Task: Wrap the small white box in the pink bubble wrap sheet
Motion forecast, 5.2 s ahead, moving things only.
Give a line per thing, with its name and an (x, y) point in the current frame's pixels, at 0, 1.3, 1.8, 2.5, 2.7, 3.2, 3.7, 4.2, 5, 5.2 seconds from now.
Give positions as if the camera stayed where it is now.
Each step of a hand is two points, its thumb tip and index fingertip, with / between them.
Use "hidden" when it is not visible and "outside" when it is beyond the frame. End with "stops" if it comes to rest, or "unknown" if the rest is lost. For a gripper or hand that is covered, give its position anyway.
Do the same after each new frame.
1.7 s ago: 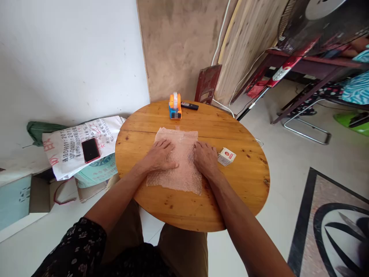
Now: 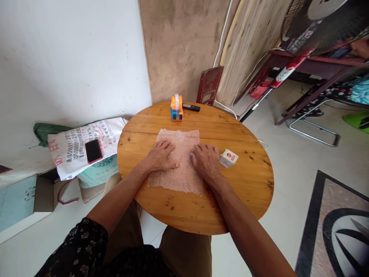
small white box: (229, 158) (229, 158) (229, 158) (212, 149) (192, 154) (184, 156) (181, 157) stops
left hand: (177, 165)/(174, 147) (176, 161)/(177, 145) (178, 168)/(178, 151) (178, 167)/(179, 147) (173, 161)/(177, 139) (171, 161)/(177, 140) (170, 161)/(179, 144) stops
right hand: (193, 153)/(194, 151) (195, 171)/(188, 153) (199, 151)/(196, 144) (205, 152)/(209, 138) (186, 157)/(187, 141) (186, 163)/(183, 144) (184, 163)/(179, 146) stops

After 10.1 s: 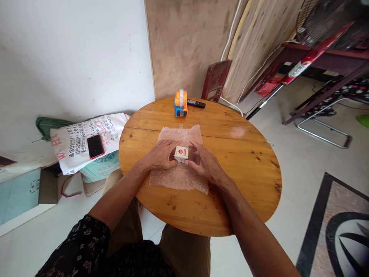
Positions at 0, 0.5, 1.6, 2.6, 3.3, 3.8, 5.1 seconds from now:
pink bubble wrap sheet: (179, 162) (179, 162) (180, 162) (182, 147) (189, 151) (188, 150) (184, 148)
left hand: (175, 161)/(182, 142) (175, 161)/(182, 140) (169, 186)/(173, 180) (178, 149)/(175, 150) (179, 152)/(176, 152) (181, 153)/(177, 152) (167, 153)/(163, 149)
right hand: (186, 161)/(188, 141) (186, 164)/(187, 145) (185, 161)/(182, 147) (192, 151)/(195, 154) (194, 158)/(201, 162) (197, 152)/(195, 146) (180, 161)/(179, 155)

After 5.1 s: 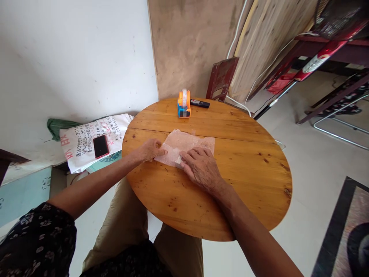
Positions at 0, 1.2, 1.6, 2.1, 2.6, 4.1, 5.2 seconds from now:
pink bubble wrap sheet: (186, 149) (195, 154) (196, 153) (195, 154) (190, 149) (191, 149) (193, 153)
left hand: (169, 153)/(164, 150) (184, 159)/(184, 157) (183, 160)/(186, 158) (186, 160)/(188, 158) (187, 161)/(190, 161) (187, 164)/(193, 152) (186, 165)/(195, 151)
right hand: (182, 162)/(181, 156) (201, 158)/(201, 151) (204, 165)/(211, 171) (202, 161)/(206, 150) (192, 154)/(194, 147) (204, 133)/(200, 130) (198, 138)/(194, 140)

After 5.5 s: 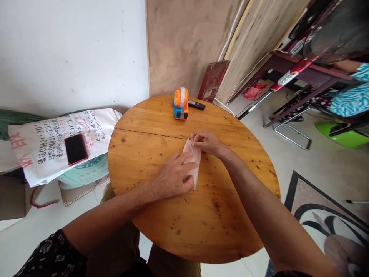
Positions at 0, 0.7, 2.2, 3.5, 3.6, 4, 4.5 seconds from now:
pink bubble wrap sheet: (193, 160) (192, 162) (190, 165) (191, 174) (190, 172) (189, 170) (191, 168)
left hand: (187, 175)/(197, 168) (187, 176)/(196, 169) (184, 171)/(181, 164) (189, 177)/(188, 175) (189, 172)/(189, 170) (190, 165)/(189, 168) (194, 174)/(196, 164)
right hand: (192, 144)/(194, 144) (192, 147)/(197, 149) (196, 154)/(194, 151) (195, 165)/(193, 167) (195, 160)/(195, 162) (191, 179)/(190, 152) (200, 163)/(198, 148)

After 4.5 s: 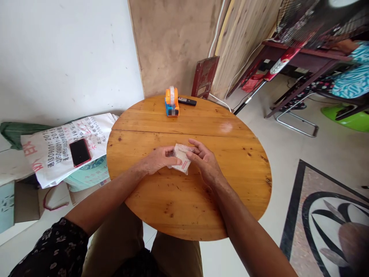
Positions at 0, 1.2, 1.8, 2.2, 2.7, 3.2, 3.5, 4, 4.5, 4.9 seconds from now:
pink bubble wrap sheet: (182, 158) (181, 161) (177, 159) (174, 161) (172, 162) (174, 159) (174, 159) (174, 161) stops
small white box: (182, 159) (181, 162) (177, 160) (175, 162) (173, 162) (176, 159) stops
left hand: (183, 163)/(186, 155) (182, 165)/(186, 157) (180, 158)/(178, 156) (173, 157)/(177, 150) (173, 155)/(175, 153) (172, 154)/(175, 150) (173, 154)/(177, 152) (170, 154)/(175, 149) (167, 148)/(169, 145) (169, 153)/(172, 148)
right hand: (187, 151)/(188, 140) (191, 148)/(189, 148) (184, 154)/(179, 155) (181, 156)/(176, 156) (178, 158)/(172, 156) (185, 158)/(184, 144) (176, 166)/(176, 144) (174, 169)/(177, 145) (175, 171)/(177, 147) (178, 169)/(177, 147)

